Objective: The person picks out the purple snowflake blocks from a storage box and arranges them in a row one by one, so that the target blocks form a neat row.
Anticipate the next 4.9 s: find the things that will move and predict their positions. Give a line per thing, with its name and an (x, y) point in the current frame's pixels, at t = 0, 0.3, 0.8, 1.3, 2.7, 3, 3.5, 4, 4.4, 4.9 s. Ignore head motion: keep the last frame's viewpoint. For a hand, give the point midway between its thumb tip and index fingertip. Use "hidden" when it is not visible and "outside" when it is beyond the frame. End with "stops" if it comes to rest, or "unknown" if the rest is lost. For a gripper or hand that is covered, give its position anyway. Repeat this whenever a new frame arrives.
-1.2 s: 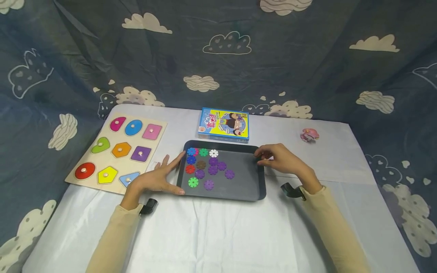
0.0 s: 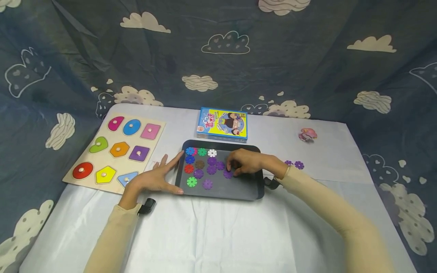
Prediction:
purple snowflake block: (227, 174) (228, 174) (227, 174) (228, 173) (272, 154) (290, 152) (303, 155) (308, 161) (310, 164) (310, 166)
right hand: (238, 172) (237, 173) (235, 173) (237, 174) (279, 155) (297, 152) (309, 155) (315, 159) (316, 163) (316, 164)

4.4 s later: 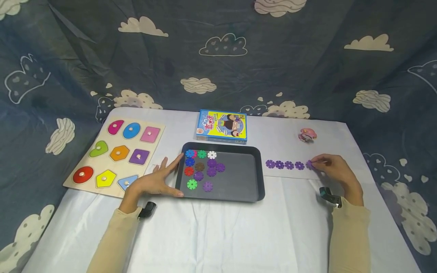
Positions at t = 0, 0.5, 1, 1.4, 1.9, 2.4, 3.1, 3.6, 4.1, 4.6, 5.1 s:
right hand: (316, 163) (316, 164) (314, 164) (313, 163) (313, 161) (299, 154) (266, 151) (242, 155) (230, 165) (227, 167) (227, 168)

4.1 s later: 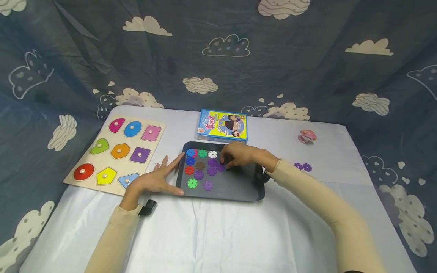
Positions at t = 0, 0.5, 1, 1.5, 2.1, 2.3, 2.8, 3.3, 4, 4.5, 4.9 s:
purple snowflake block: (221, 167) (221, 167) (221, 167) (223, 166) (233, 159) (240, 156) (261, 151) (290, 148) (311, 155) (314, 161) (317, 164)
right hand: (230, 165) (228, 167) (228, 168) (230, 168) (238, 159) (246, 157) (267, 151) (296, 148) (317, 153) (320, 159) (323, 161)

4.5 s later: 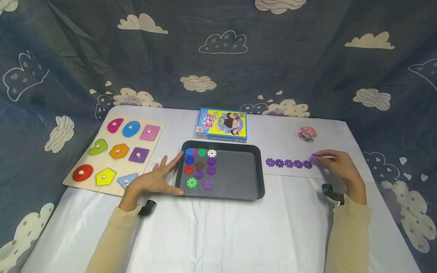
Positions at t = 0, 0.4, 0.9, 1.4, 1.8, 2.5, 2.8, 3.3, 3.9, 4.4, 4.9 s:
right hand: (320, 156) (323, 158) (325, 163) (326, 165) (325, 165) (324, 154) (308, 148) (280, 143) (246, 146) (227, 154) (219, 160)

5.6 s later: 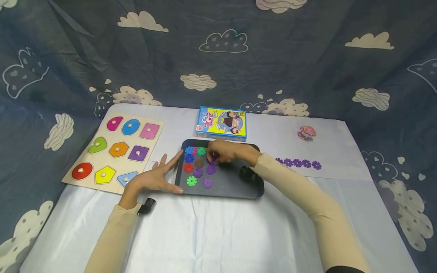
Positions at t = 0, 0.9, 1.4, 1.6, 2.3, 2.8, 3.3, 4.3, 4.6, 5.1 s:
purple snowflake block: (212, 161) (224, 159) (241, 154) (251, 152) (291, 142) (311, 150) (325, 157) (326, 164) stops
right hand: (220, 163) (228, 157) (246, 153) (256, 150) (296, 142) (317, 148) (332, 155) (333, 162) stops

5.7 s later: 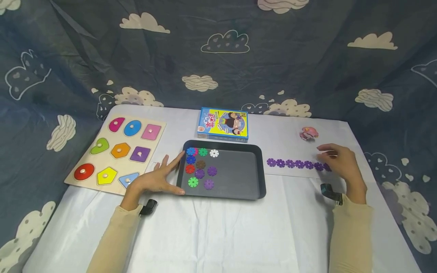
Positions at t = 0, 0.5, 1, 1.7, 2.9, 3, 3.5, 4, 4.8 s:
purple snowflake block: (212, 171) (212, 171) (212, 171) (212, 171) (211, 172) (211, 173) (210, 173) (213, 171) (225, 161)
right hand: (323, 151) (286, 146) (247, 155) (224, 169) (219, 171) (219, 172) (218, 173) (220, 172) (232, 159)

